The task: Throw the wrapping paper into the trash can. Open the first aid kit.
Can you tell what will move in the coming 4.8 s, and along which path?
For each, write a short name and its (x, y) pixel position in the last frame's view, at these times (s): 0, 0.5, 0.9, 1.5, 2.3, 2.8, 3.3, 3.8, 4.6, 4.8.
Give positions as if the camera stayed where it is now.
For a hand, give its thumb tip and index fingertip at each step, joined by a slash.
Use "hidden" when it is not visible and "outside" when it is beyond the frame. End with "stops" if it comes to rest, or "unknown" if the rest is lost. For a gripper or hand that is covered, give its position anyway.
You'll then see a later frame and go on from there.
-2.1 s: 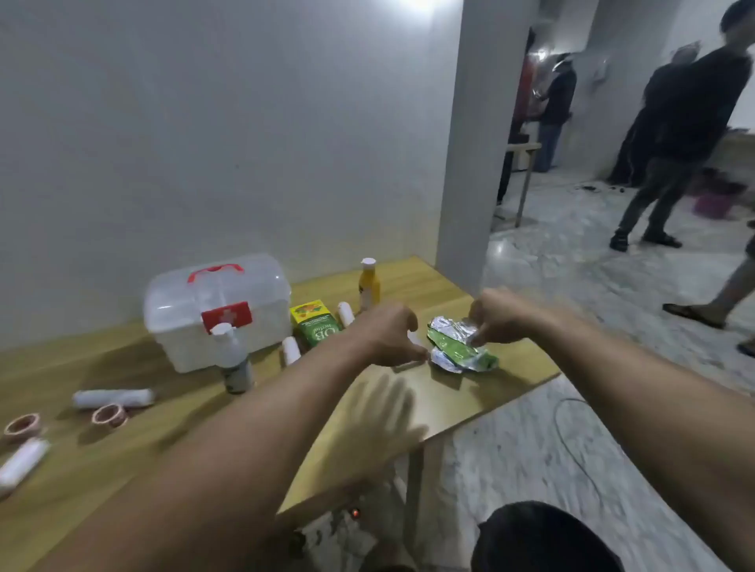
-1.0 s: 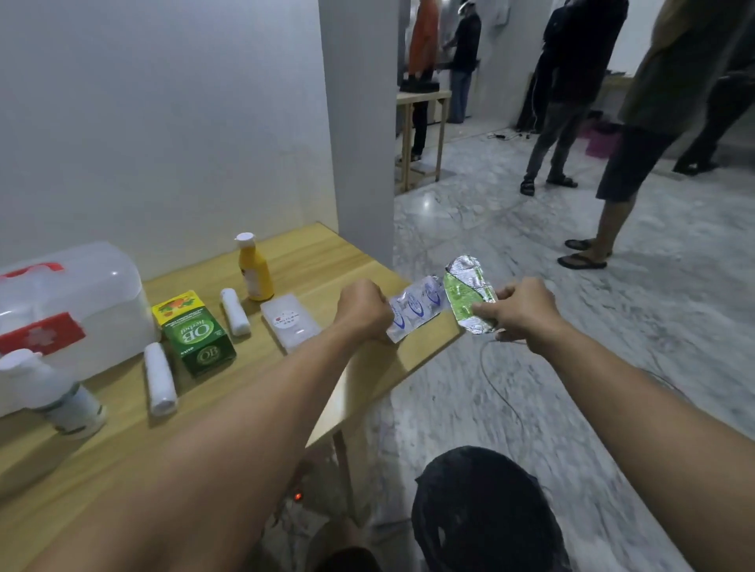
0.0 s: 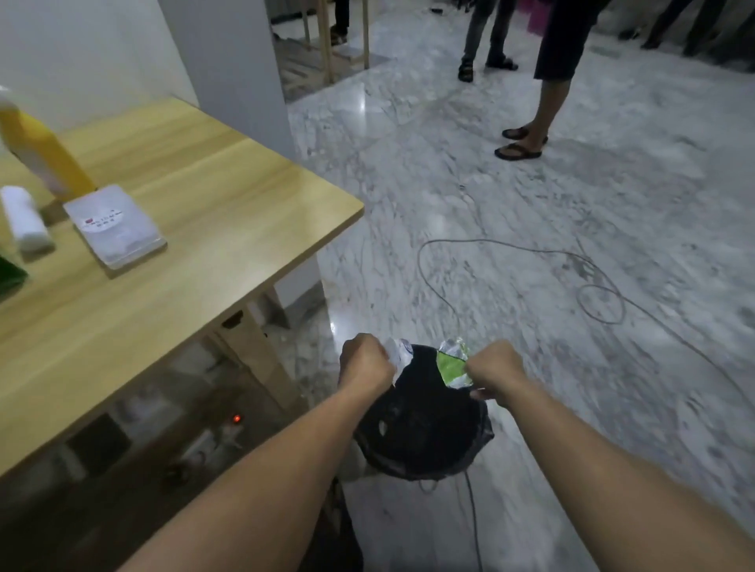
green and silver foil wrapper: (453, 363) (411, 417) hidden hidden hidden hidden hidden hidden hidden hidden
white and blue wrapper: (401, 356) (395, 419) (395, 419) hidden hidden hidden hidden hidden hidden hidden
left hand: (386, 356)/(386, 363) (394, 383)/(383, 378) (411, 300)/(383, 288) (69, 182)/(68, 157) outside outside outside outside outside outside
right hand: (474, 369)/(472, 370) (441, 378)/(446, 385) (428, 281)/(433, 281) (178, 146)/(193, 123) outside outside outside outside outside outside

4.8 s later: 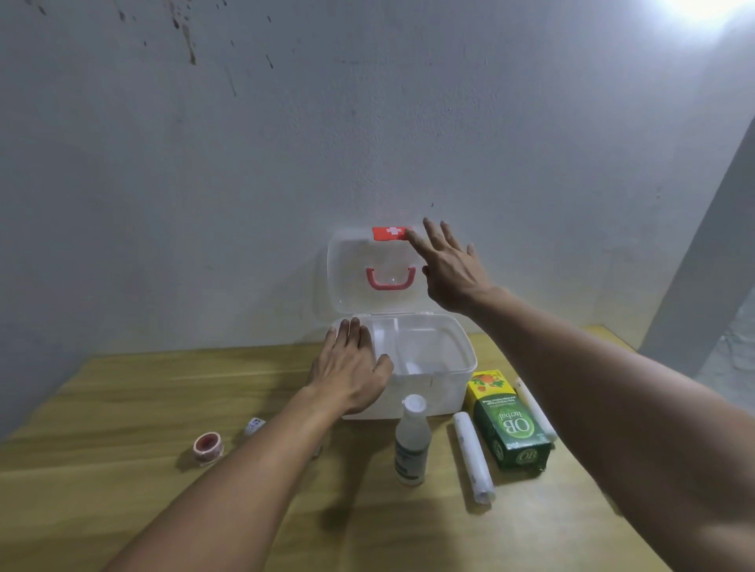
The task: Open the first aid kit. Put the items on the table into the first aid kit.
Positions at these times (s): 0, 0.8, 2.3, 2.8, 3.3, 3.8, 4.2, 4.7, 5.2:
green and yellow medicine box: (508, 422) (521, 414) (411, 354) (412, 362) stops
flat white packet: (607, 452) (607, 452) (607, 452) (607, 452) (620, 466) (497, 344) (412, 346) (401, 345) hidden
yellow bottle with white cap: (569, 364) (569, 364) (569, 364) (569, 364) (569, 364) (569, 364) (569, 364) (569, 364) (565, 379)
left hand: (382, 353)/(362, 318) (375, 354)/(368, 317) (373, 352)/(370, 326) (375, 352)/(372, 324) (380, 343)/(370, 323) (372, 348)/(372, 317) (374, 349)/(372, 317) (374, 349)/(374, 318) (383, 340)/(375, 309)
right hand: (435, 268)/(411, 226) (499, 411)/(523, 397) (406, 364)/(420, 347) (476, 319)/(463, 316) (602, 485)/(607, 462) (517, 373)/(511, 339) (430, 352)/(417, 335) (399, 362)/(403, 337) (567, 352)/(562, 342)

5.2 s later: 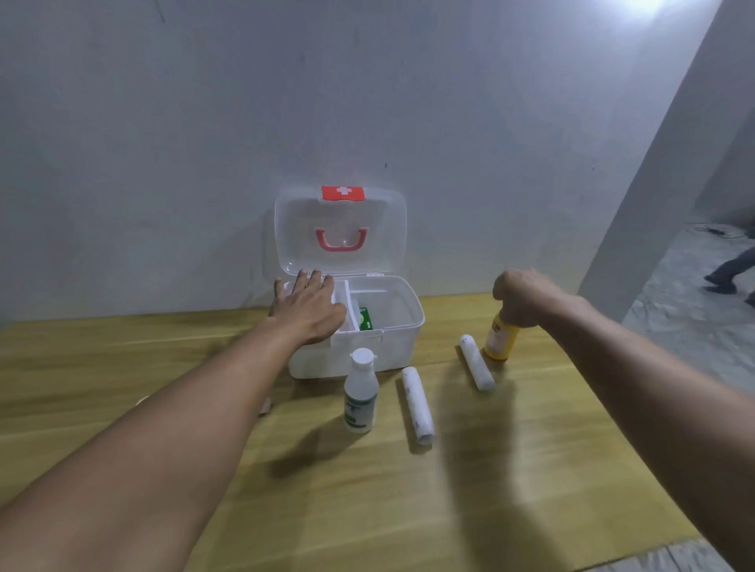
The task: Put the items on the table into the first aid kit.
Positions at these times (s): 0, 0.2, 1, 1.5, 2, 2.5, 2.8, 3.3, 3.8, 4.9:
yellow bottle with white cap: (503, 335) (508, 331) (380, 293) (365, 319) stops
white bottle with green label: (361, 392) (361, 392) (361, 392) (361, 392) (367, 381) (401, 285) (394, 308) (394, 306) (394, 306) hidden
long white gauze roll: (418, 405) (418, 405) (418, 405) (418, 405) (418, 405) (418, 405) (418, 405) (418, 405) (424, 421) (394, 291)
white gauze roll: (477, 362) (477, 362) (477, 362) (477, 362) (477, 362) (477, 362) (477, 362) (478, 379) (446, 425) (411, 285)
left hand: (335, 301)/(327, 272) (335, 304)/(329, 275) (321, 315)/(323, 278) stops
right hand: (505, 310)/(501, 301) (515, 297)/(511, 295) (383, 251)/(375, 245) (362, 310)/(366, 287) (374, 361)/(362, 338) (401, 264)/(399, 246) (388, 303)/(391, 282) (463, 356)/(457, 350) (408, 397)/(415, 376) (385, 299)/(395, 282)

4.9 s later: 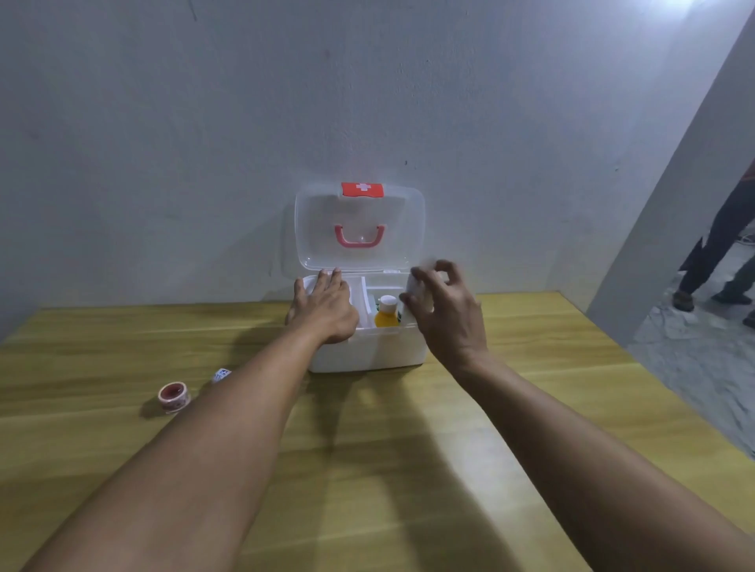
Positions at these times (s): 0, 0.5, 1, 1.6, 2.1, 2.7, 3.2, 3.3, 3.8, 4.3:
white gauze roll with blue print: (222, 376) (222, 376) (222, 376) (222, 376) (222, 376) (222, 376) (248, 388) (250, 382) (262, 379) (280, 365)
short white gauze roll: hidden hidden (170, 436) (170, 436) (170, 436) (201, 399) hidden hidden hidden hidden
left hand: (342, 304)/(342, 274) (344, 299)/(343, 272) (250, 300)/(268, 305) (210, 394)/(228, 373) (191, 394)/(170, 375) (199, 405)/(189, 407) (219, 379)/(234, 371) (225, 379)/(239, 346) (252, 358)/(214, 345) (268, 345)/(252, 338)
right hand: (405, 295)/(415, 278) (411, 298)/(409, 275) (383, 318)/(388, 283) stops

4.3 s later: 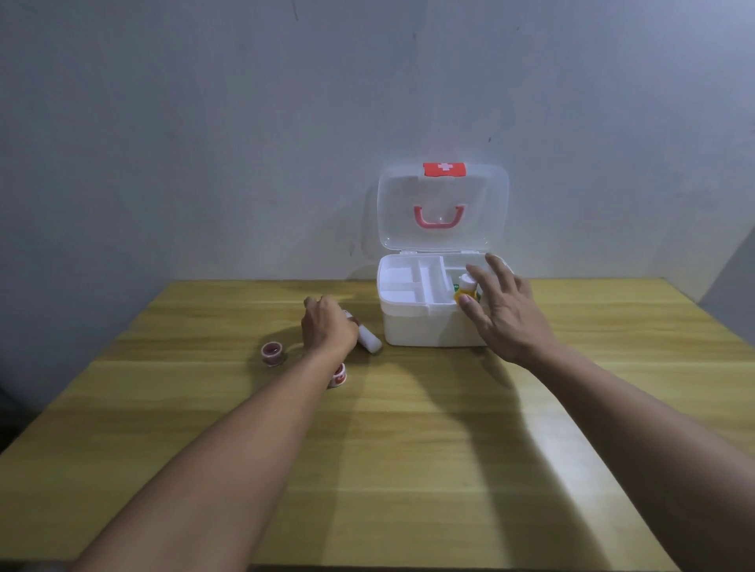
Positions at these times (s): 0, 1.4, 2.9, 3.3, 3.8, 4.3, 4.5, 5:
white gauze roll with blue print: (363, 335) (414, 252) (432, 278) stops
red and white tape roll: (272, 353) hidden hidden (310, 368) (342, 328) (366, 311) (374, 305) (395, 290)
red and white tape roll: (339, 374) (339, 374) (339, 374) (339, 374) (358, 329) (417, 277) (414, 288) (413, 296)
left hand: (351, 318)/(337, 311) (403, 270)/(399, 259) (279, 365)/(292, 340) (334, 405)/(323, 349) (357, 344)/(365, 331) (417, 290)/(418, 267) (401, 293)/(417, 285) (393, 288)/(403, 267)

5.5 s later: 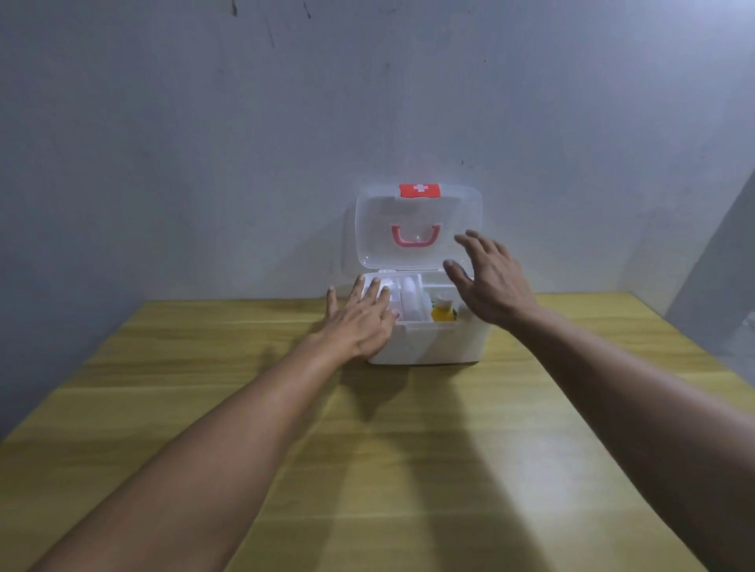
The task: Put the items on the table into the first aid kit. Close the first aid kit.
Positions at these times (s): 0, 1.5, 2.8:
translucent first aid kit with red latch: (420, 281) (424, 312) (418, 302)
left hand: (393, 307)/(385, 283) (398, 308)/(387, 281) (394, 325)/(380, 286)
right hand: (446, 260)/(458, 234) (441, 344)/(439, 323) (453, 320)/(442, 270)

